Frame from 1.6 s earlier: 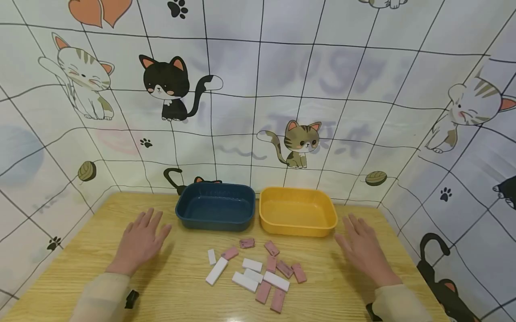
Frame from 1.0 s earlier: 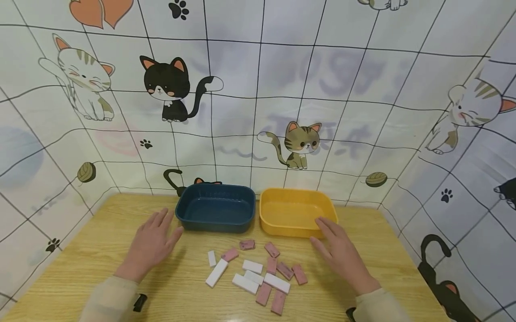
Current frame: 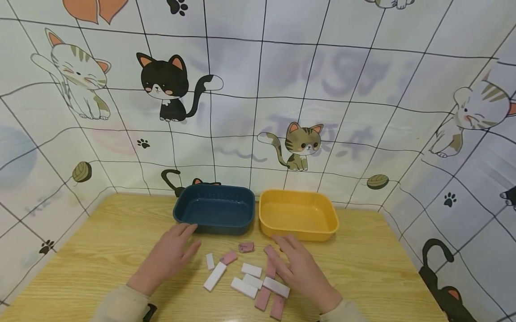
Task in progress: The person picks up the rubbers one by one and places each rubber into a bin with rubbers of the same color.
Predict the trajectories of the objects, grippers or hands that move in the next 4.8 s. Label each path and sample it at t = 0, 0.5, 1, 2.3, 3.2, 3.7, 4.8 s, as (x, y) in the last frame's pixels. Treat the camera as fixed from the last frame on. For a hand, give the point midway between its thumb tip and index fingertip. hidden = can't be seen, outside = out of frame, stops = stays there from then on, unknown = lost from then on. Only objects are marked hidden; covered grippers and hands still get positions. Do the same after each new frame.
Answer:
small white eraser: (210, 261) (210, 261) (210, 261) (211, 262) (216, 250) (224, 233) (235, 219)
left hand: (201, 234) (211, 240) (211, 251) (211, 259) (212, 253) (220, 236) (233, 219)
right hand: (273, 246) (260, 255) (249, 259) (235, 277) (237, 266) (245, 256) (251, 252)

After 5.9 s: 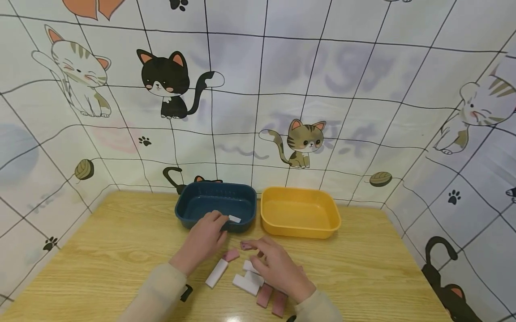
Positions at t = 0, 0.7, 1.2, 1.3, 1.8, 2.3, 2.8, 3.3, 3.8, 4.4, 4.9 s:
long white eraser: (217, 273) (217, 273) (217, 273) (217, 273) (217, 273) (218, 272) (218, 272) (217, 273) (221, 269) (222, 253) (226, 241)
left hand: (230, 224) (220, 242) (218, 257) (217, 260) (217, 271) (217, 279) (217, 282) (213, 280) (217, 272) (220, 257) (222, 245)
right hand: (249, 250) (247, 254) (245, 261) (245, 262) (239, 269) (237, 274) (235, 275) (236, 273) (243, 269) (249, 263) (252, 256)

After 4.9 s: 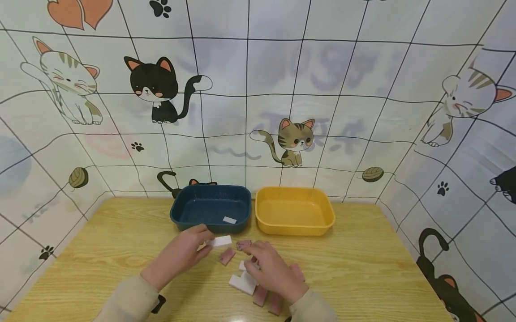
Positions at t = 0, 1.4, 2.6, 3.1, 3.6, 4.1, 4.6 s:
long white eraser: (219, 241) (233, 215) stops
left hand: (216, 246) (231, 216) (234, 210) (232, 207) (232, 208) (234, 217) (232, 230)
right hand: (246, 255) (249, 249) (250, 250) (250, 250) (250, 250) (252, 250) (257, 251)

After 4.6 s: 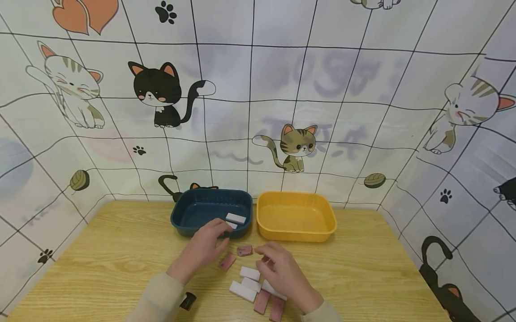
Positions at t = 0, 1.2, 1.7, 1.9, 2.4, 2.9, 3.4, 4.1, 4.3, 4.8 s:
long white eraser: (243, 291) (243, 291) (243, 291) (243, 291) (243, 291) (244, 290) (244, 290) (240, 287) (237, 282) (232, 269)
left hand: (234, 236) (236, 270) (237, 281) (237, 284) (239, 288) (239, 289) (239, 290) (233, 286) (232, 282) (227, 270)
right hand: (259, 257) (258, 264) (257, 273) (257, 276) (254, 283) (252, 288) (252, 288) (252, 281) (252, 276) (252, 269)

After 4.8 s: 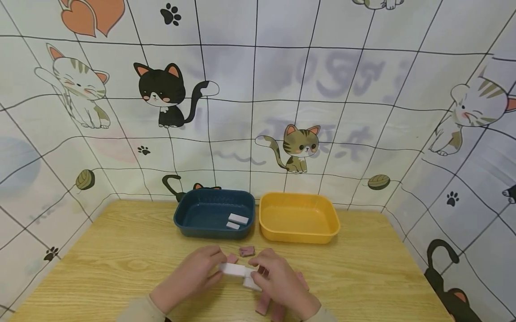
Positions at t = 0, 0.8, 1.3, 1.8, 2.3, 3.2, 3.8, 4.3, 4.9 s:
long white eraser: (233, 269) (229, 239) (232, 226) (235, 218) (238, 213) (243, 209) stops
left hand: (228, 270) (223, 242) (228, 227) (232, 220) (235, 213) (242, 207) (240, 207) (241, 202) (244, 211)
right hand: (253, 269) (255, 260) (260, 255) (261, 247) (263, 244) (265, 243) stops

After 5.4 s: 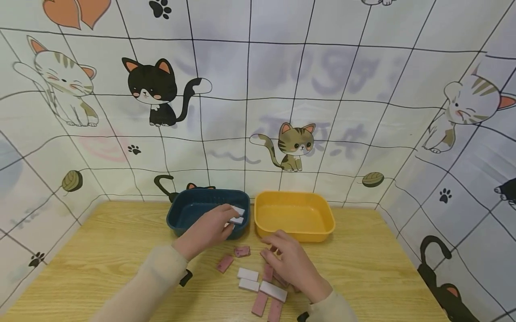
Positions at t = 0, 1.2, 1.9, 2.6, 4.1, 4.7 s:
medium white eraser: (248, 275) (248, 275) (248, 275) (248, 275) (243, 273) (236, 259)
left hand: (240, 223) (244, 256) (245, 265) (243, 274) (237, 275) (230, 263)
right hand: (264, 247) (264, 260) (262, 267) (260, 275) (256, 278) (257, 272)

